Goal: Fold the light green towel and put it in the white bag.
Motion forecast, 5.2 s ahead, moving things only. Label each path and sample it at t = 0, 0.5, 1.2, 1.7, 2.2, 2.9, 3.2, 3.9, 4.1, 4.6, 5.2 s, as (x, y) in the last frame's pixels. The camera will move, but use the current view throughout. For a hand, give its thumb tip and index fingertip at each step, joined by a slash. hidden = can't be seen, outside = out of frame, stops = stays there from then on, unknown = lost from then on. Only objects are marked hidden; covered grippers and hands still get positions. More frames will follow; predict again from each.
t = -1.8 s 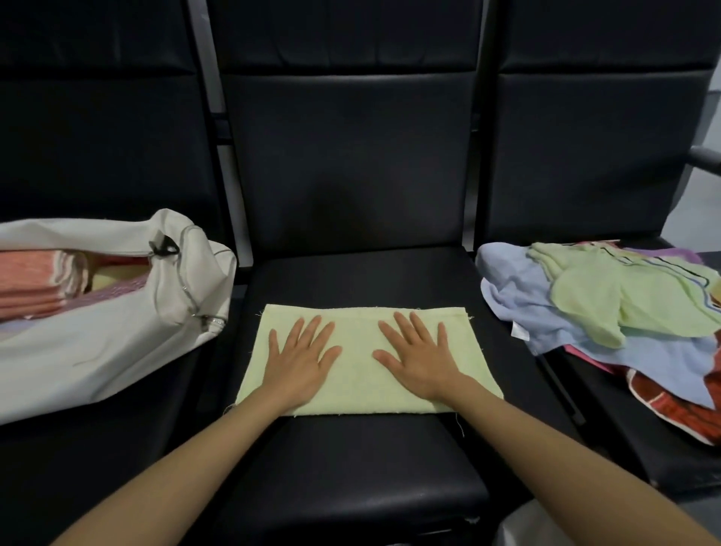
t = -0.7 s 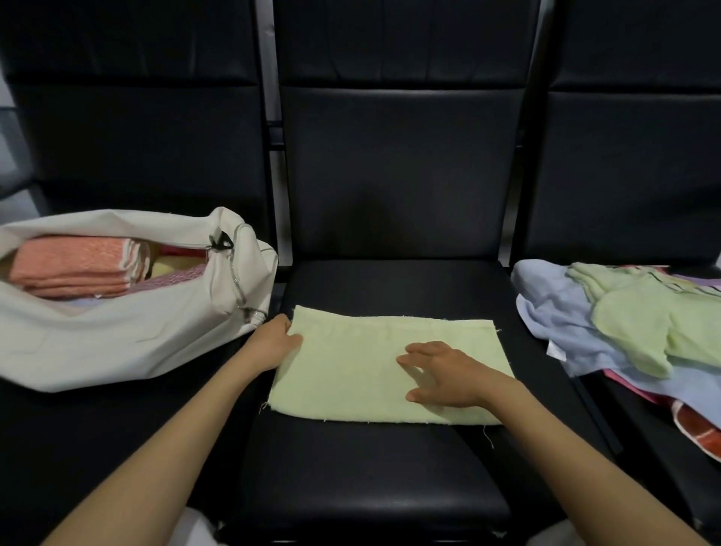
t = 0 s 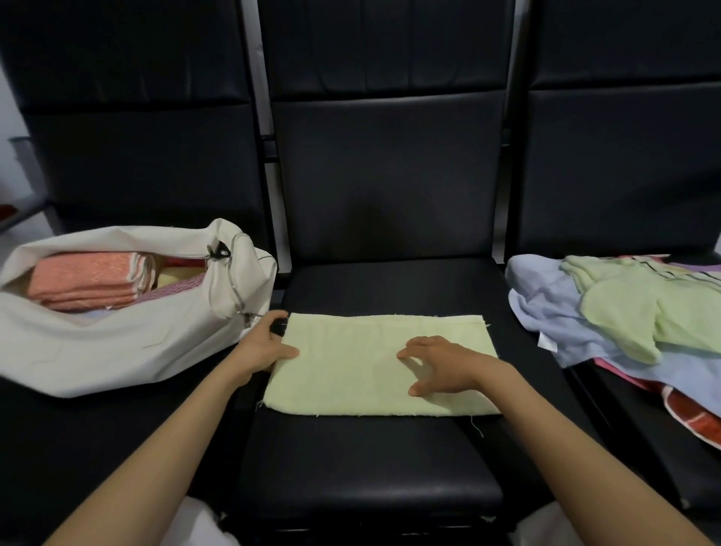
light green towel: (377, 366) (406, 370) (434, 362) (419, 365) (376, 373) (376, 375) (378, 348) (375, 330) (372, 332) (297, 288) (65, 259)
left hand: (297, 353)/(292, 323) (418, 322)/(423, 291) (418, 322)/(417, 308) (400, 350)/(397, 326) (367, 366)/(351, 335) (342, 371)/(315, 368) (334, 324)/(324, 313) (338, 337)/(331, 294) (333, 340)/(327, 319) (268, 276)/(252, 270) (58, 273)/(36, 258)
right hand: (409, 389)/(397, 351) (422, 357)/(420, 334) (469, 347)/(473, 315) (463, 380)/(456, 356) (380, 368)/(379, 337) (406, 360)/(428, 357) (410, 323)/(421, 307) (417, 330)/(412, 299) (412, 329)/(411, 309) (351, 268)/(361, 251) (141, 250)/(124, 238)

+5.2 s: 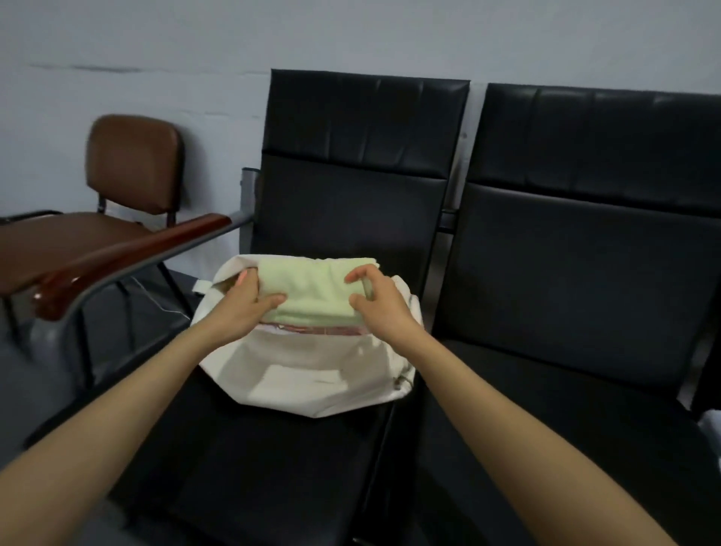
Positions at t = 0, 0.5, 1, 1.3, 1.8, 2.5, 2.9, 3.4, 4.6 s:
light green towel: (315, 292) (284, 307) (271, 328) (272, 329) (263, 318) stops
left hand: (283, 295)/(267, 276) (252, 302)/(235, 285) (238, 321)/(237, 314) (260, 311)/(256, 327) (428, 303)/(419, 286) outside outside outside (578, 511)/(577, 479)
right hand: (356, 295)/(346, 281) (310, 308)/(304, 293) (284, 331)/(283, 317) (279, 327)/(283, 332) (480, 304)/(488, 280) outside outside outside (646, 464)/(640, 451)

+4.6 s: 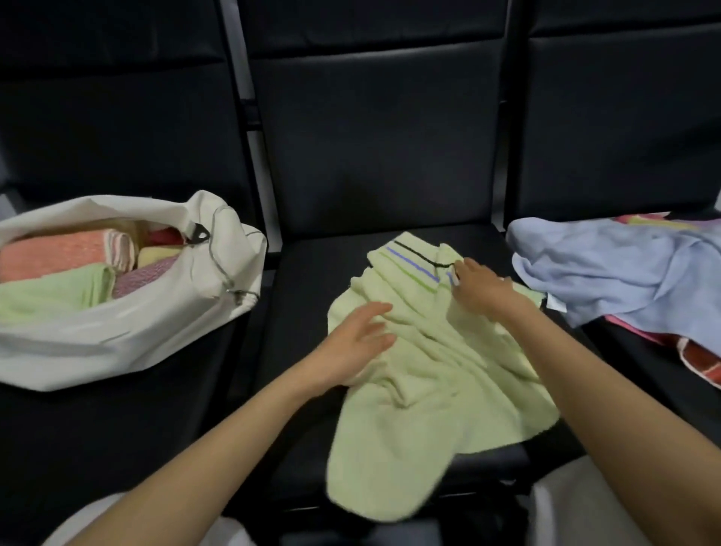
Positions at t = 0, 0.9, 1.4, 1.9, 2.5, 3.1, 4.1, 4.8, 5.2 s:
light green towel with stripes: (428, 371) (403, 383) (401, 377) (397, 371) (396, 360) (412, 350) (401, 322) (395, 306) (400, 305)
left hand: (390, 338)/(393, 314) (354, 333)/(338, 323) (359, 294)/(360, 296) (343, 309)/(342, 310) (324, 307)/(327, 307) (313, 319)/(313, 286) (338, 332)/(326, 331) (305, 309)/(303, 312) (379, 353)/(363, 342)
right hand: (456, 281)/(455, 273) (440, 294)/(443, 296) (439, 297)/(461, 313) (454, 289)/(460, 274) (452, 285)/(458, 268) (460, 300)/(466, 271) (418, 393)/(421, 360) (465, 310)/(469, 310) (488, 352)/(494, 342)

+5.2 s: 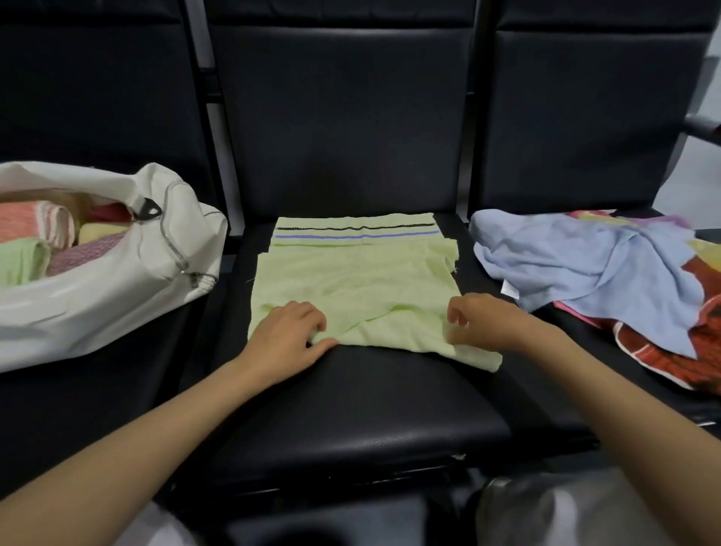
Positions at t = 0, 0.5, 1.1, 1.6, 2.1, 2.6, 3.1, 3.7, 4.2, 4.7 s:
light green towel with stripes: (360, 286) (369, 288) (367, 247) (367, 228) (359, 345) (357, 335) (357, 348) (358, 319) (375, 126) (377, 306)
left hand: (340, 336)/(324, 325) (288, 305)/(284, 303) (217, 164)/(194, 157) (62, 10)/outside (145, 190)/(175, 161) (252, 220)/(254, 210) (281, 255)/(270, 240) (250, 200)/(256, 205) (125, 40)/(113, 24) (158, 81)/(187, 73)
right hand: (446, 334)/(452, 325) (469, 314)/(472, 320) (544, 160)/(555, 145) outside (580, 163)/(545, 153) (471, 219)/(454, 211) (435, 251)/(434, 240) (457, 216)/(472, 206) outside (593, 66)/(561, 67)

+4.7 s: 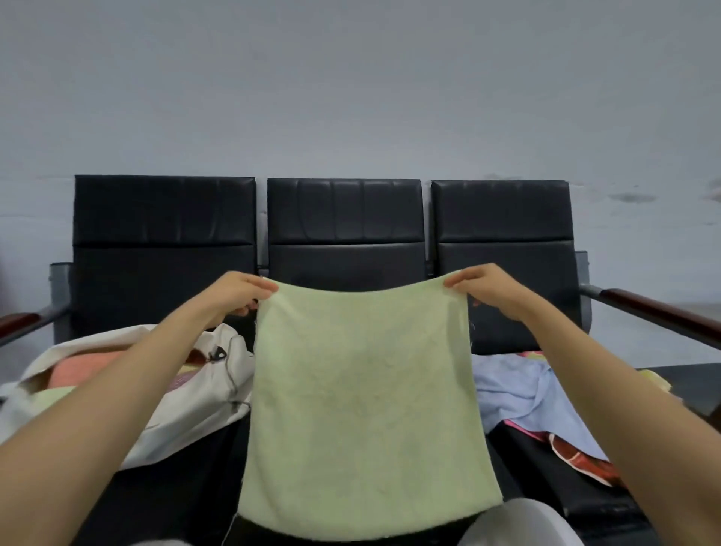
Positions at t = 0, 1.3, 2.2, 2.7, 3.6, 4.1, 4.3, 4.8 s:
light green towel with stripes: (365, 408) (372, 448) (364, 453) (338, 427) (338, 440) (336, 429) (338, 417) (362, 430)
left hand: (267, 295)/(279, 291) (295, 413)/(298, 398) (345, 430)/(343, 416) (315, 414)/(309, 397) (267, 428)/(250, 438) (276, 398)/(285, 388) (309, 385)/(315, 365) (383, 411)/(385, 390)
right hand: (455, 285)/(442, 286) (452, 404)/(438, 404) (371, 432)/(379, 418) (350, 413)/(352, 395) (360, 421)/(358, 415) (353, 438)/(347, 423) (337, 437)/(331, 423) (393, 406)/(390, 411)

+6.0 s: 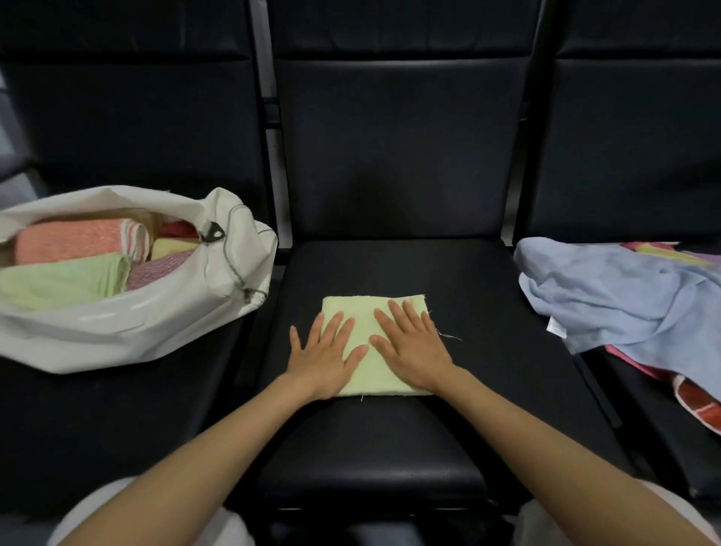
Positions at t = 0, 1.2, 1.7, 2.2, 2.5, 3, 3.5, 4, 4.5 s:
light green towel with stripes: (372, 343) (371, 307) (376, 290) (378, 311) (375, 322) (215, 233) (138, 220) (132, 213) (145, 218)
left hand: (363, 344)/(348, 315) (326, 295)/(331, 272) (334, 301)/(329, 273) (333, 296)/(321, 288) (336, 324)/(334, 293) (173, 248)/(179, 228) (115, 238)/(126, 225) (155, 200)/(152, 223) (166, 221)/(163, 231)
right hand: (373, 336)/(378, 306) (410, 298)/(405, 266) (416, 299)/(414, 255) (415, 301)/(412, 292) (409, 319)/(413, 292) (266, 233)/(251, 216) (165, 221)/(154, 206) (163, 195)/(178, 170) (201, 197)/(204, 192)

